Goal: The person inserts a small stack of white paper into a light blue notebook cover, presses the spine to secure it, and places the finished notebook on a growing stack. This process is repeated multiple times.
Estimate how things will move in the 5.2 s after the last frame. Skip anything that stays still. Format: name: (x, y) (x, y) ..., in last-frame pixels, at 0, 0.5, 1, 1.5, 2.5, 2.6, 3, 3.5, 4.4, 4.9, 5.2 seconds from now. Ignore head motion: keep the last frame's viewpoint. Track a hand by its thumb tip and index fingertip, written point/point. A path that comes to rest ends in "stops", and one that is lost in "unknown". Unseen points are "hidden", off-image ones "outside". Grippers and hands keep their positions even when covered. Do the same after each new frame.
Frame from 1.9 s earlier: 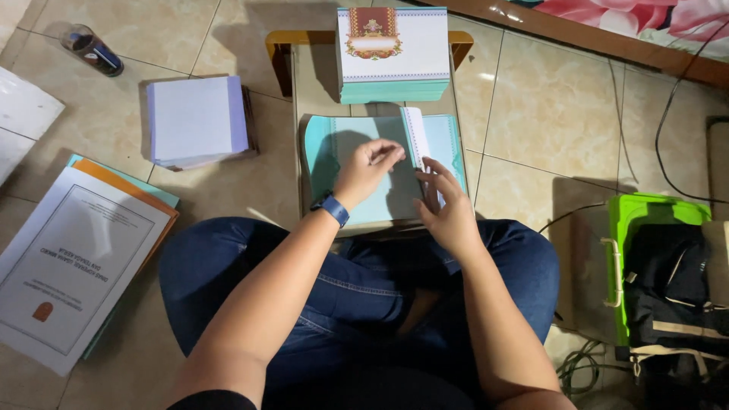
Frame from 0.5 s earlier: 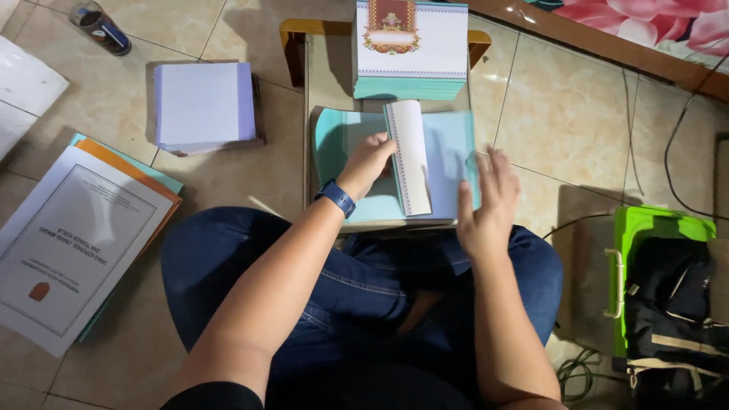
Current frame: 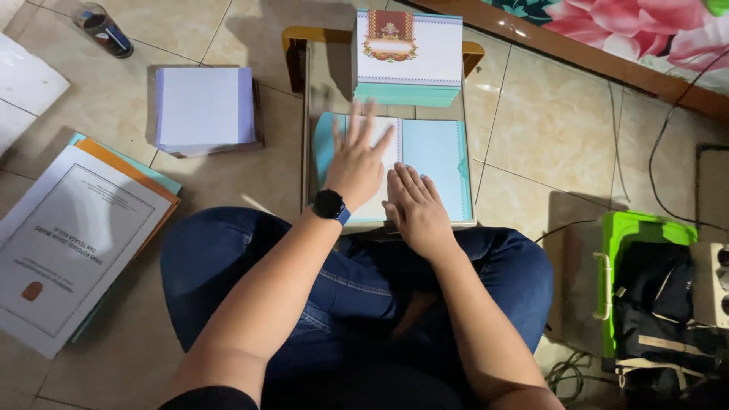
teal and white folding card with maroon ornament: (376, 169) (373, 167) (374, 170) (373, 165) (380, 171) (382, 170) (374, 170) (374, 168) (378, 166) (351, 136) (392, 170)
left hand: (375, 158)/(391, 128) (380, 159)/(381, 130) (374, 153)/(373, 123) (373, 151)/(371, 121) (373, 154)/(372, 124) (373, 155)/(373, 123) (389, 163)/(412, 147) (389, 166)/(412, 169) (413, 163)/(413, 171) (319, 142)/(318, 134) (357, 168)/(353, 138)
right hand: (383, 204)/(391, 169) (392, 164)/(394, 131) (387, 193)/(394, 157) (386, 145)/(397, 111) (409, 191)/(406, 191) (411, 188)/(410, 189) (427, 186)/(436, 176) (466, 169)/(461, 168) (473, 168)/(466, 163) (464, 166)/(452, 163) (420, 192)/(436, 167)

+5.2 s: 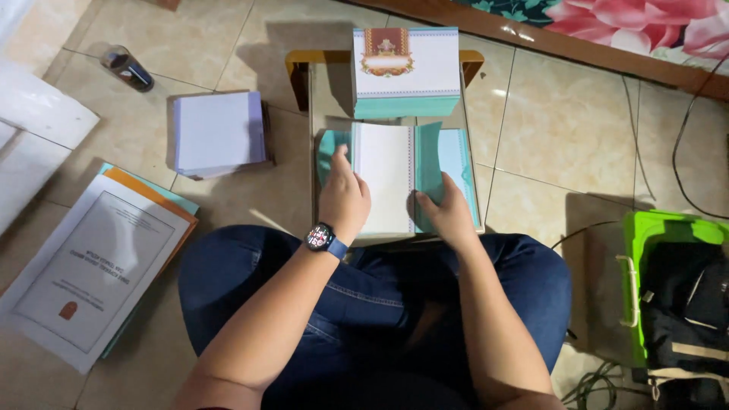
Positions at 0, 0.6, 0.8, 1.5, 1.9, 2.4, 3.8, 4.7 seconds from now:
teal and white folding card with maroon ornament: (387, 179) (383, 181) (376, 183) (376, 183) (374, 180) (374, 180) (381, 187) (368, 186)
left hand: (353, 179)/(347, 150) (387, 182)/(389, 155) (377, 178)/(371, 149) (378, 181)/(370, 152) (369, 179)/(362, 149) (369, 179)/(361, 147) (377, 182)/(392, 176) (372, 175)/(365, 146)
right hand: (417, 198)/(433, 172) (411, 188)/(420, 172) (415, 200)/(402, 196) (386, 158)/(383, 129) (387, 198)/(392, 165) (377, 161)/(384, 128) (429, 195)/(419, 181) (399, 215)/(390, 186)

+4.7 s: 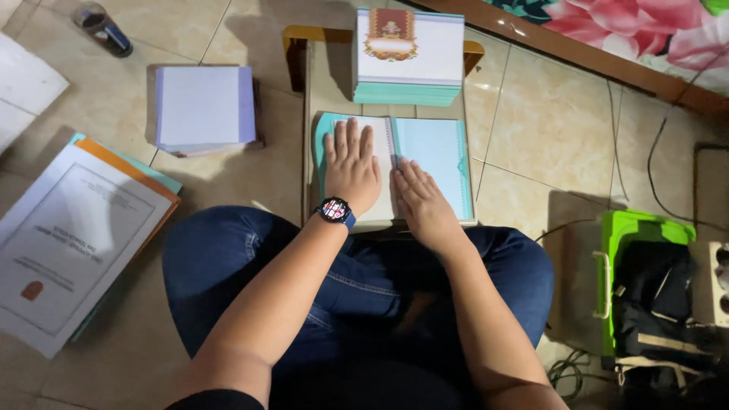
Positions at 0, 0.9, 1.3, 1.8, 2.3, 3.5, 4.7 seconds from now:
teal and white folding card with maroon ornament: (370, 169) (372, 166) (373, 168) (372, 164) (372, 163) (406, 181) (417, 53)
left hand: (375, 158)/(369, 127) (367, 157)/(360, 127) (401, 241)/(413, 185) (397, 215)/(414, 198) (385, 230)/(416, 198) (375, 175)/(345, 132) (396, 90)/(378, 46)
right hand: (400, 201)/(394, 170) (389, 225)/(394, 186) (465, 172)/(451, 161) (460, 172)/(445, 163) (456, 174)/(444, 163) (460, 178)/(462, 169) (439, 98)/(451, 51)

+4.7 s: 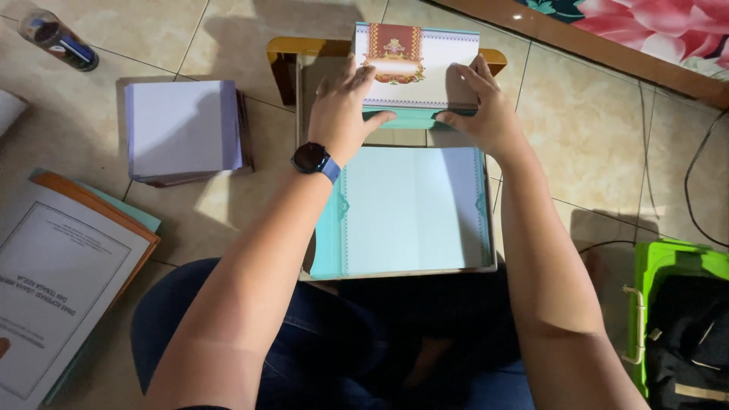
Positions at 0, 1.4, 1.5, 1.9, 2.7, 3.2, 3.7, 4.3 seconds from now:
teal and white folding card with maroon ornament: (404, 211) (431, 240) (429, 239) (425, 249) (417, 249) (396, 243) (367, 248) (366, 243)
left hand: (393, 116)/(371, 67) (420, 258)/(420, 213) (424, 264)/(419, 213) (421, 267)/(416, 214) (417, 267)/(413, 215) (369, 211)/(383, 192) (380, 204)/(371, 168) (387, 213)/(380, 188)
right hand: (442, 123)/(456, 69) (465, 234)/(488, 214) (466, 235)/(488, 216) (479, 237)/(492, 214) (466, 239)/(479, 214) (404, 264)/(402, 231) (403, 250)/(398, 230) (401, 241)/(398, 206)

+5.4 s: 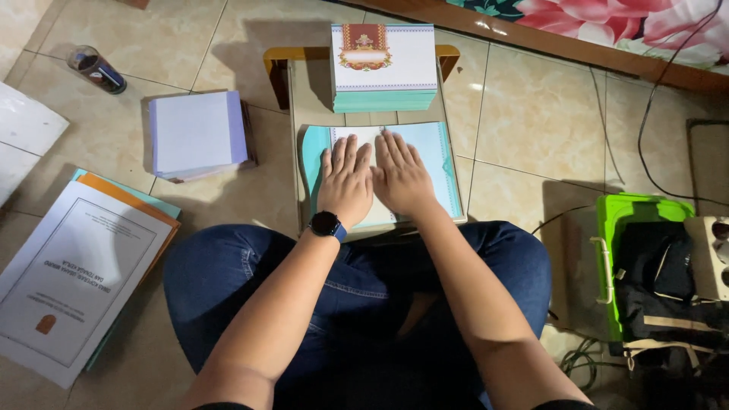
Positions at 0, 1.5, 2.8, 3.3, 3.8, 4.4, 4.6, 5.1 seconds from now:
teal and white folding card with maroon ornament: (359, 177) (364, 175) (357, 176) (378, 148) (374, 177) (371, 182) (366, 178) (363, 179)
left hand: (368, 172)/(368, 144) (366, 170)/(366, 143) (373, 197)/(400, 163) (347, 129)/(341, 122) (366, 169)/(365, 134) (367, 169)/(365, 135) (374, 173)/(363, 141) (369, 170)/(365, 143)
right hand: (373, 168)/(381, 136) (377, 162)/(384, 127) (477, 162)/(455, 151) (465, 155)/(440, 147) (402, 190)/(412, 163) (400, 197)/(387, 187) (391, 185)/(378, 157) (386, 191)/(379, 159)

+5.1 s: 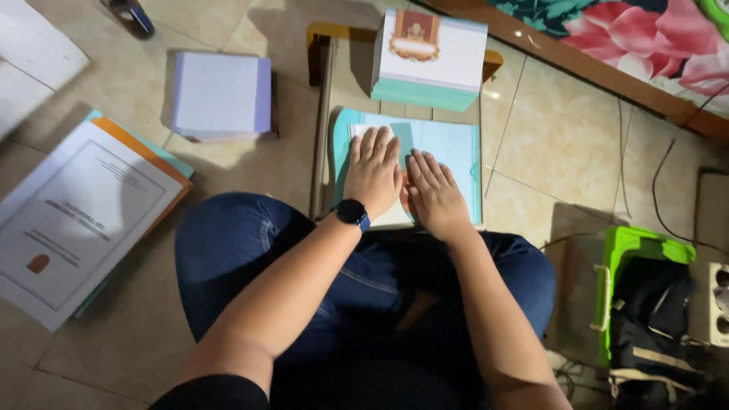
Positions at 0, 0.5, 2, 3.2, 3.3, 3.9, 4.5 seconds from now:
left hand: (397, 166)/(397, 138) (396, 164)/(394, 135) (406, 173)/(408, 146) (392, 164)/(389, 133) (390, 163)/(385, 133) (392, 164)/(382, 130) (388, 213)/(392, 183)
right hand: (410, 190)/(410, 157) (405, 157)/(402, 126) (435, 202)/(424, 196) (406, 184)/(408, 151) (407, 191)/(409, 158) (401, 163)/(404, 130) (450, 199)/(442, 176)

